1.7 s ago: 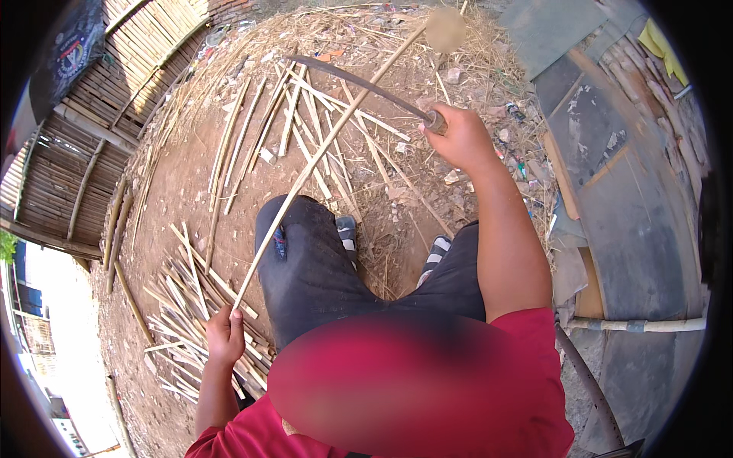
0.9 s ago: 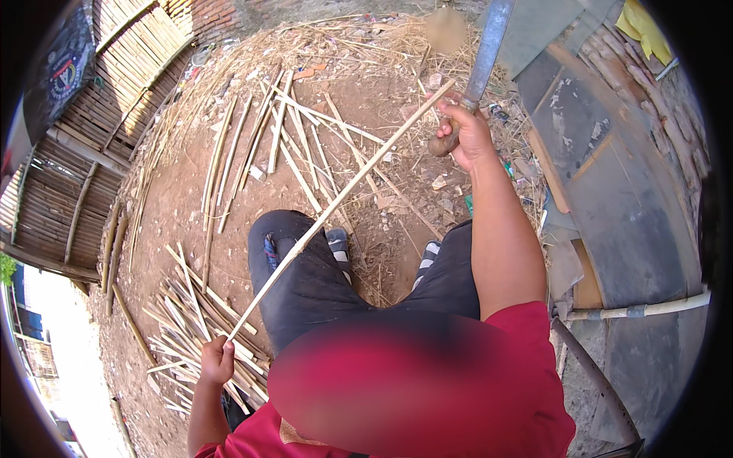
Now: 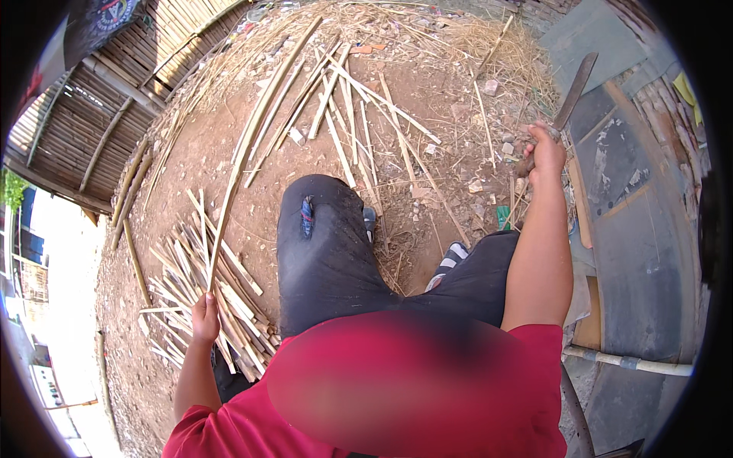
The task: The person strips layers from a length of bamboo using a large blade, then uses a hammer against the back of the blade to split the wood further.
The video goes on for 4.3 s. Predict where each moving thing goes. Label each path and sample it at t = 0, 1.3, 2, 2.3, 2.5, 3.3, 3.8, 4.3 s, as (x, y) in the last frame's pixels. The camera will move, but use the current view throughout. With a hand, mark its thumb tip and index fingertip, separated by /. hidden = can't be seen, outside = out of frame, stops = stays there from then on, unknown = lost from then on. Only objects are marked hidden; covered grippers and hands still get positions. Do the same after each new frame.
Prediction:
machete: (567, 109) (489, 90) (501, 155) (492, 150) (491, 153) (483, 151) (477, 148) (474, 147)
long thin bamboo strip: (244, 143) (253, 114) stops
wide bamboo slat: (329, 89) (329, 89) (329, 89) (329, 89) (318, 99) (317, 99) (318, 98) (329, 95)
left hand: (210, 292)/(215, 309) (263, 282)/(260, 284) (323, 159)/(312, 154) (328, 146)/(316, 143) (327, 138)/(315, 141) (331, 144)/(315, 144) (333, 141)/(321, 145) (334, 127)/(337, 137)
right hand: (530, 127)/(536, 122) (497, 136)/(503, 126) (511, 184)/(514, 180) (502, 177)/(508, 173) (500, 178)/(506, 174) (493, 177)/(500, 172) (487, 175)/(495, 169) (484, 174)/(492, 168)

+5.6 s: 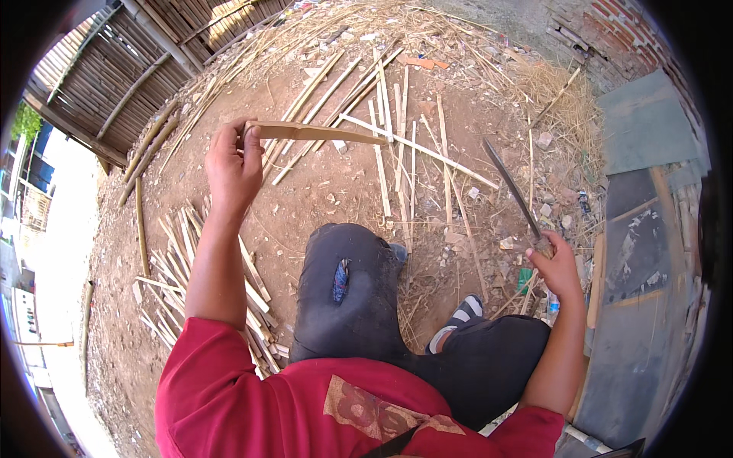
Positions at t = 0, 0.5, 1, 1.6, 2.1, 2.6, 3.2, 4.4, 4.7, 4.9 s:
machete: (521, 204) (579, 177) (616, 193) (612, 164) (597, 159) (595, 160) (595, 166) stops
wide bamboo slat: (321, 134) (457, 144) (538, 184) (539, 196) (526, 199) (523, 201) (519, 200) (513, 199) (512, 199) (516, 205)
left hand: (252, 130)/(249, 123) (464, 16)/outside (562, 102)/(548, 65) (568, 124)/(541, 94) (560, 125)/(531, 90) (559, 125)/(530, 96) (558, 123)/(527, 92) (553, 119)/(525, 93) (553, 118)/(524, 90) (556, 119)/(517, 96)
right hand: (530, 251)/(540, 234) (559, 235)/(567, 217) (591, 255)/(595, 231) (596, 241)/(597, 207) (578, 244)/(585, 210) (576, 246)/(581, 214) (573, 248)/(580, 217) (567, 245)/(571, 218) (569, 246)/(572, 218) (582, 252)/(596, 203)

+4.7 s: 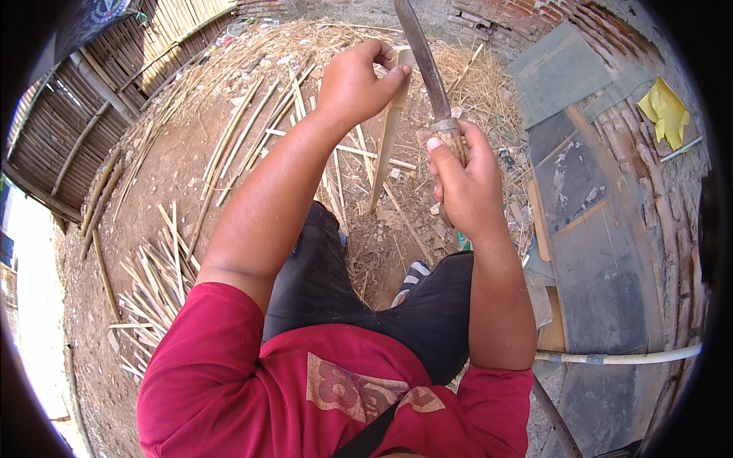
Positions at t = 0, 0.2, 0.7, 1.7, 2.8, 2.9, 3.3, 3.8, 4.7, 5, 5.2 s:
machete: (433, 87) (431, 86) (363, 96) (352, 71) (306, 31) (308, 27) (292, 27) (357, 49) (362, 56) stops
wide bamboo slat: (388, 134) (387, 133) (371, 106) (374, 115) (371, 133) (369, 132) (360, 136) (403, 127) (385, 132) stops
dark-handled hammer: hidden hidden hidden hidden (477, 271) (477, 271) (475, 270) (516, 236) (592, 35) (533, 53) (571, 39)
left hand: (406, 71)/(383, 60) (398, 67)/(373, 65) (375, 132)/(350, 145) (314, 108)/(291, 124) (261, 49)/(255, 76) (257, 46)/(253, 75) (240, 52)/(238, 82) (313, 56)/(291, 89) (333, 63)/(303, 94) stops
right hand: (433, 143)/(439, 131) (441, 141)/(454, 112) (369, 156)/(414, 108) (366, 120)/(382, 118) (462, 325)/(472, 325) (467, 312)/(477, 309) (470, 290)/(476, 288) (516, 255)/(516, 262) (591, 79)/(584, 86) (559, 101)/(556, 106) (573, 86)/(565, 90)

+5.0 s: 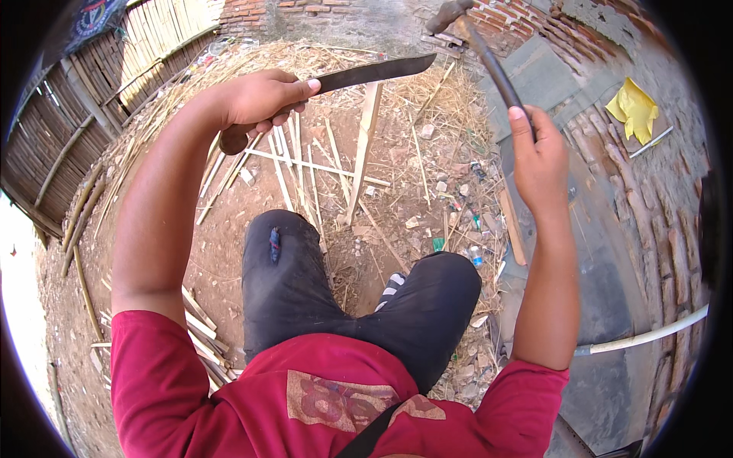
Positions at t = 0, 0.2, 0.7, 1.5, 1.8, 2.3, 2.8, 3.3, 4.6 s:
machete: (346, 78) (343, 79) (335, 84) (324, 80) (328, 84) (323, 84) (328, 86) (329, 89) (333, 99)
dark-handled hammer: (493, 66) (527, 50) (509, 64) (539, 52) (491, 58) (534, 43) (535, 46) (494, 73) (503, 84)
left hand: (318, 82)/(288, 113) (319, 84)/(288, 115) (311, 121)/(284, 115) (278, 120)/(271, 110) (278, 123)/(272, 115) (274, 124)/(269, 118) (278, 125)/(276, 117) (279, 128)/(277, 120) (282, 130)/(277, 128)
right hand: (515, 106)/(515, 112) (526, 90)/(521, 96) (512, 111)/(513, 113) (532, 95)/(527, 102) (510, 96)/(512, 103) (531, 88)/(530, 93) (521, 93)/(521, 95) (499, 114)/(500, 116) (495, 127)/(494, 130)

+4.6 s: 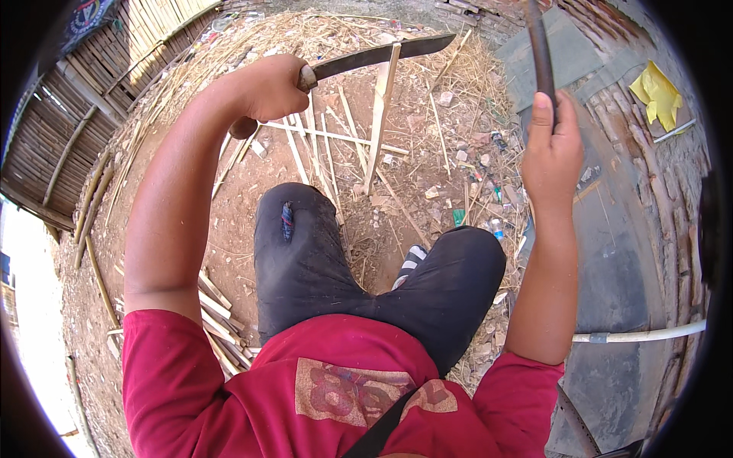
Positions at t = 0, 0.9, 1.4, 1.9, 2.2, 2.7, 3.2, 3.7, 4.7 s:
machete: (350, 62) (353, 70) (353, 77) (351, 84) (350, 82) (354, 87) (353, 90) (349, 87) (355, 97)
dark-handled hammer: (539, 52) (529, 61) (476, 89) (472, 92) (549, 55) (504, 78) (466, 101) (460, 106) (476, 88)
left hand: (293, 98)/(289, 96) (300, 107)/(301, 100) (301, 111)/(301, 104) (299, 117)/(302, 111) (301, 116)/(303, 111) (305, 121)/(306, 114) (303, 123)/(306, 115) (304, 122)/(307, 115) (307, 124)/(312, 123)
right hand: (534, 97)/(531, 101) (529, 110)/(523, 111) (512, 118)/(515, 117) (497, 127)/(499, 131) (534, 106)/(529, 105) (506, 123)/(511, 121) (486, 133)/(493, 134) (477, 142)/(483, 140) (497, 120)/(501, 123)

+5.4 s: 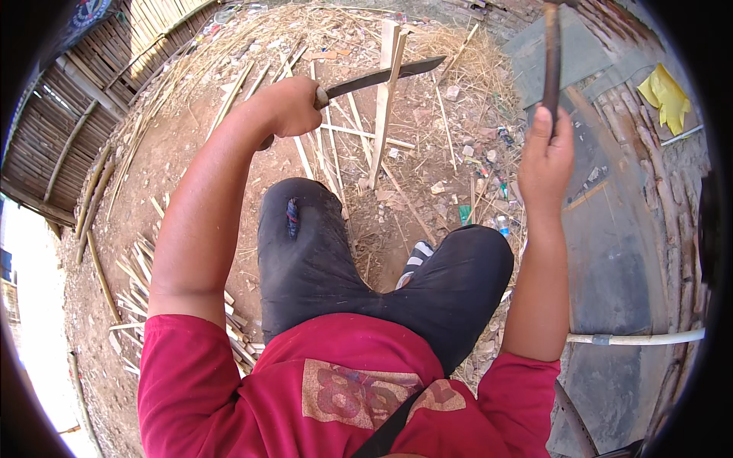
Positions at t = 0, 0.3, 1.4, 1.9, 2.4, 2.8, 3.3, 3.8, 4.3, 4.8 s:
machete: (356, 84) (350, 83) (365, 84) (370, 85) (370, 86) (365, 89) (357, 91) (354, 92) (367, 94) (365, 96)
dark-handled hammer: (552, 63) (508, 63) (542, 57) (556, 62) (498, 83) (563, 60) (545, 67) (530, 65) (530, 65) (526, 72)
left hand: (310, 118)/(314, 112) (302, 117)/(307, 111) (320, 113)/(328, 106) (327, 112)/(329, 110) (326, 116)/(330, 110) (323, 117)/(327, 113) (315, 121)/(319, 115) (316, 120)/(317, 118) (330, 121)/(332, 116) (326, 122)/(331, 116)
right hand: (529, 114)/(528, 114) (520, 115)/(516, 118) (527, 104)/(520, 110) (536, 109)/(529, 111) (505, 118)/(506, 122) (534, 107)/(525, 110) (521, 116)/(513, 115) (513, 107)/(505, 111) (511, 107)/(507, 108) (506, 114)/(503, 114)

